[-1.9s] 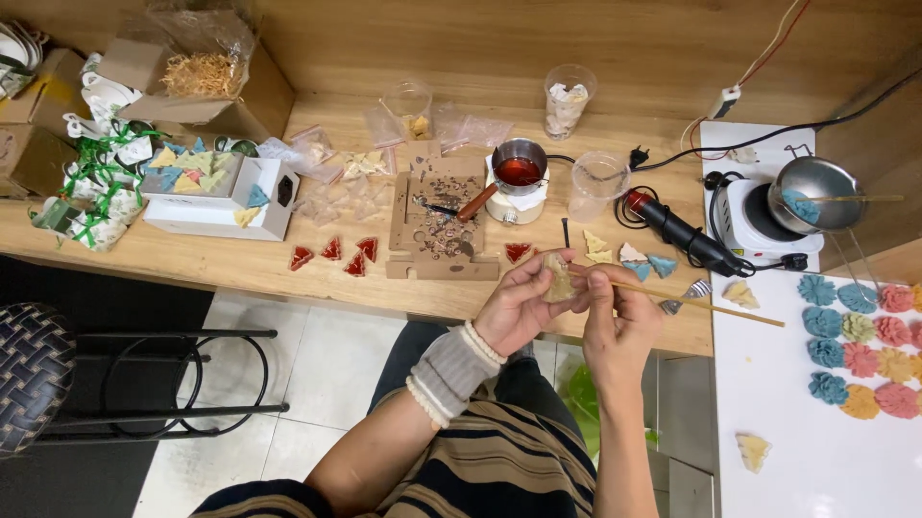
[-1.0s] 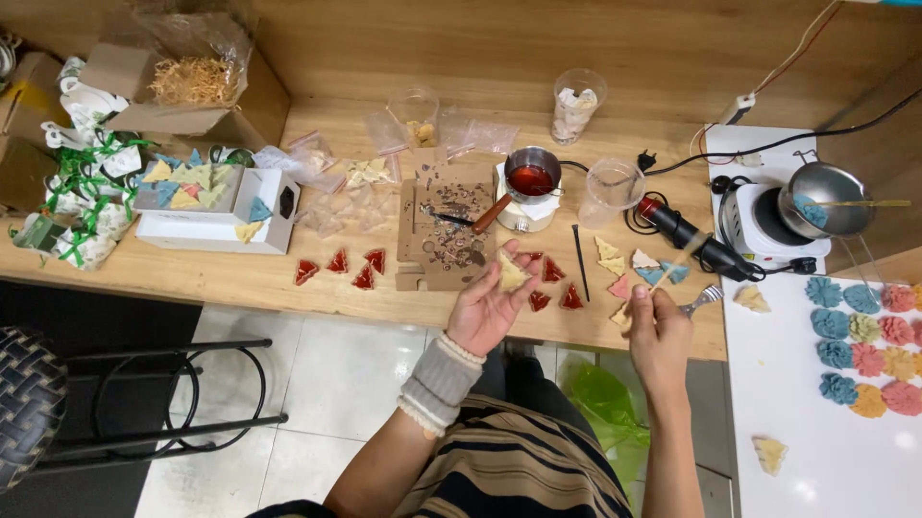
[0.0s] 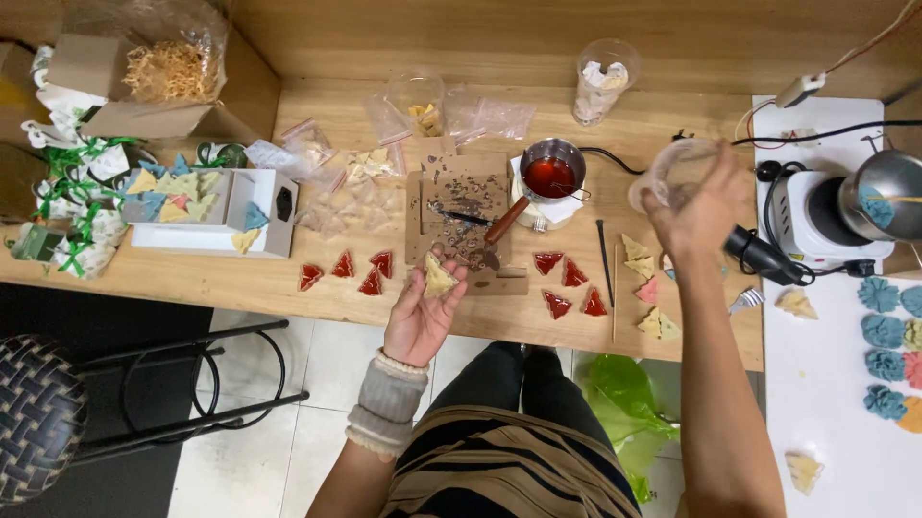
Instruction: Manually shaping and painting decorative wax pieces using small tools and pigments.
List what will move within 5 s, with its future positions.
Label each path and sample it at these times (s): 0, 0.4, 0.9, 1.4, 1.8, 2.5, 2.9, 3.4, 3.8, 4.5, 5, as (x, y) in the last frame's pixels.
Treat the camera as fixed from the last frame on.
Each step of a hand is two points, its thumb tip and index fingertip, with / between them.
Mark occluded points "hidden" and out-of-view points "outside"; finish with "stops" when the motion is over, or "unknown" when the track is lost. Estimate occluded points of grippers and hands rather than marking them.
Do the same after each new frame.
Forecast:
pale yellow wax tree: (436, 276) (502, 247) (540, 292) (541, 289) (539, 297) (537, 294) (536, 299) (534, 297) (535, 294) (541, 294) (518, 277)
clear plastic tree mold: (436, 278) (502, 247) (540, 292) (541, 289) (539, 299) (537, 296) (536, 301) (534, 298) (535, 295) (541, 296) (518, 278)
empty clear plastic cup: (674, 178) (522, 293) (549, 314) (535, 315) stops
patterned metal scraper: (743, 302) (743, 302) (743, 302) (732, 277) (735, 278) (631, 287) (582, 302) (629, 304) (570, 304) (612, 305) (697, 296)
left hand: (414, 271)/(436, 251) (504, 266)/(509, 238) (532, 304)/(540, 272) (554, 306)/(545, 271) (542, 311)/(548, 263) (545, 315)/(541, 251) (544, 314)/(536, 253) (541, 311)/(528, 251) (543, 311)/(528, 250) (546, 308)/(533, 250) (497, 263)/(521, 264)
right hand: (641, 203)/(724, 145) (511, 323)/(551, 247) (526, 323)/(577, 253) (712, 278)/(700, 302) (723, 298)/(713, 309) (621, 286)/(624, 309) (606, 297)/(606, 313) (615, 295)/(611, 319) (602, 292)/(600, 319) (632, 301)/(623, 315) (707, 304)/(719, 313)

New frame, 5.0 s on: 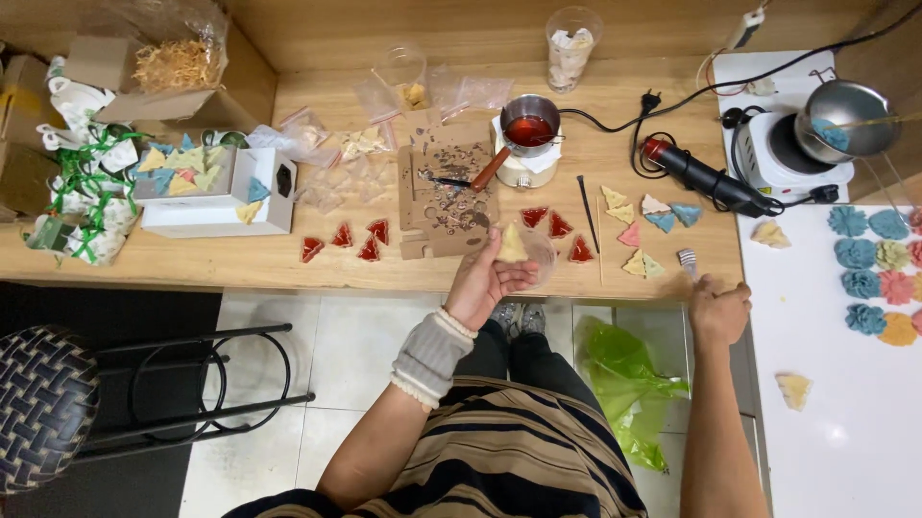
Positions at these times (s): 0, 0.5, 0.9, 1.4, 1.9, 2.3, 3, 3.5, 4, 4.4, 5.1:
pale yellow wax tree: (511, 246) (547, 251) (558, 256) (554, 239) (551, 240) (555, 241) (564, 247) (589, 241) (587, 264) (589, 262) (539, 259)
clear plastic tree mold: (511, 248) (544, 253) (555, 261) (550, 244) (549, 245) (552, 246) (555, 251) (514, 253) (437, 272) (439, 270) (443, 266)
left hand: (490, 232)/(515, 236) (537, 250)/(543, 253) (555, 254)/(556, 233) (545, 242)/(540, 220) (537, 239)/(539, 223) (546, 248)/(545, 240) (557, 254)/(563, 240) (509, 241)/(526, 230) (446, 270)/(441, 261) (456, 257)/(448, 252) (517, 245)/(536, 248)
right hand: (700, 275)/(714, 284) (555, 259)/(557, 246) (570, 258)/(572, 248) (564, 253)/(567, 236) (561, 256)/(555, 250) (563, 256)/(568, 248) (574, 256)/(575, 258) (606, 245)/(600, 246) (607, 264)/(603, 264) (606, 264)/(604, 264) (552, 259)/(551, 252)

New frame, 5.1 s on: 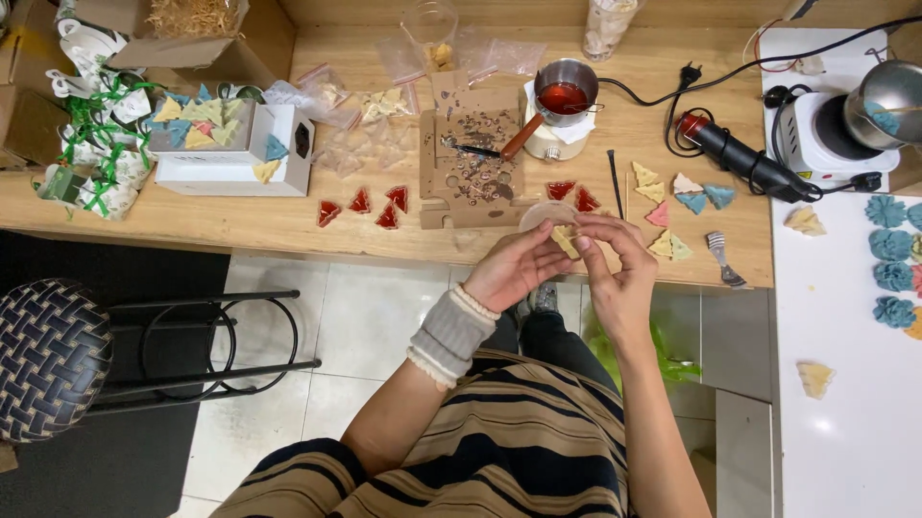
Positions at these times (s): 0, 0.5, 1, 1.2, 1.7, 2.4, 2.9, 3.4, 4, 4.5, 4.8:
pale yellow wax tree: (566, 240) (542, 224) (545, 226) (545, 231) (554, 231) (557, 232) (553, 234) (550, 232) (549, 221) stops
patterned metal scraper: (723, 259) (723, 259) (714, 264) (733, 248) (607, 227) (604, 221) (601, 221) (600, 222) (624, 225) (602, 233) (601, 232)
left hand: (542, 225)/(561, 229) (521, 216)/(540, 209) (521, 215)/(545, 208) (525, 218)/(547, 209) (543, 240)/(553, 219) (553, 248)/(559, 220) (551, 251)/(557, 225) (549, 249)/(555, 225) (547, 241)/(553, 210) (543, 239)/(544, 208) (546, 240)/(545, 211)
right hand: (582, 240)/(581, 232) (668, 241)/(679, 248) (728, 277)/(726, 294) (741, 262)/(745, 273) (627, 213)/(621, 206) (622, 205)/(616, 201) (616, 210)/(612, 204) (619, 209)/(616, 203) (644, 215)/(639, 211) (623, 212)/(616, 220) (619, 212)/(612, 220)

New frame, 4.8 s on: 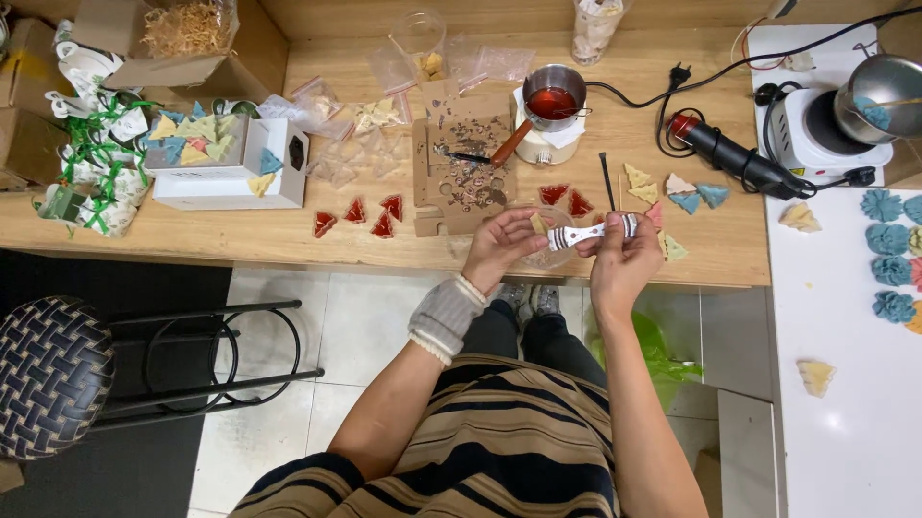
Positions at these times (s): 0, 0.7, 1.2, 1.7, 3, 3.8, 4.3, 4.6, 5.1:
left hand: (541, 242)/(540, 213) (540, 241)/(539, 213) (534, 221)/(544, 208) (532, 220)/(549, 211) (532, 207)/(541, 211) (535, 209)/(543, 213) (535, 207)/(545, 208) (531, 207)/(541, 209) (538, 211)/(548, 210)

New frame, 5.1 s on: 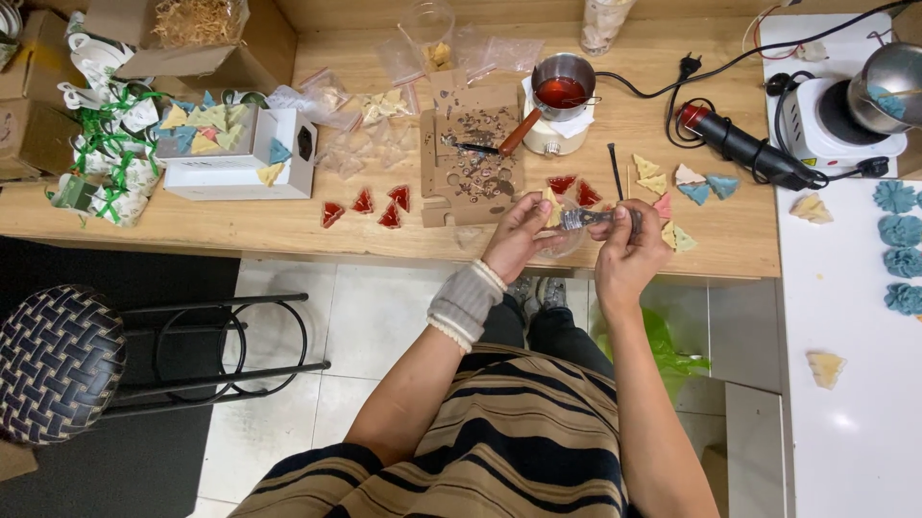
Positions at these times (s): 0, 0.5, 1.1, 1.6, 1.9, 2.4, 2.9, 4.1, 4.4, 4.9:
patterned metal scraper: (601, 219) (603, 218) (605, 217) (596, 217) (608, 213) (614, 213) (607, 215) (606, 212) (620, 213) (598, 222)
left hand: (545, 205)/(555, 204) (548, 207)/(560, 205) (546, 211)/(555, 206) (541, 205)/(549, 203) (539, 203)/(549, 202) (540, 204)/(552, 200) (551, 218)/(560, 195) (558, 240)/(563, 191) (553, 230)/(561, 195) (551, 228)/(549, 200)
right hand: (623, 208)/(620, 206) (622, 206)/(617, 204) (624, 206)/(620, 204) (616, 206)/(612, 203) (629, 203)/(624, 202) (636, 202)/(630, 202) (631, 199)/(627, 199) (628, 199)/(621, 199) (643, 200)/(637, 201) (620, 207)/(616, 206)

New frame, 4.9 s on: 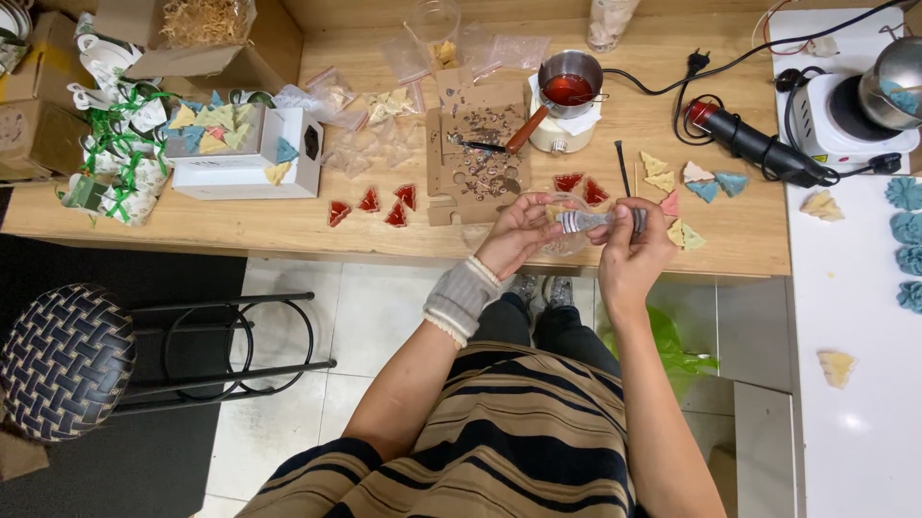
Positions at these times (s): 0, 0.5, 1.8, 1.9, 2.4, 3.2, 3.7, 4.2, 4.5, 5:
pale yellow wax tree: (553, 217) (553, 215) (554, 222) (556, 221) (557, 214) (544, 213) (541, 216) (548, 237) (546, 230) (548, 227)
patterned metal scraper: (601, 220) (603, 217) (610, 223) (610, 222) (605, 218) (607, 234) (717, 249) (738, 239) stops
thin black stick tool: (622, 170) (622, 170) (622, 170) (622, 170) (622, 170) (622, 170) (622, 170) (622, 170) (619, 148) (667, 205)
left hand: (554, 227)/(552, 199) (554, 226)/(554, 197) (561, 244)/(569, 205) (556, 222)/(569, 202) (560, 222)/(574, 188) (544, 216)/(555, 194) (537, 215)/(548, 193) (523, 216)/(546, 206) (541, 238)/(551, 209) (548, 248)/(559, 210)
right hand: (622, 206)/(618, 204) (626, 205)/(622, 204) (630, 209)/(626, 209) (630, 209)/(627, 208) (626, 202)/(622, 200) (626, 229)/(618, 223) (735, 256)/(732, 256) (619, 196)/(625, 191) (609, 192)/(627, 178) (643, 211)/(635, 196)

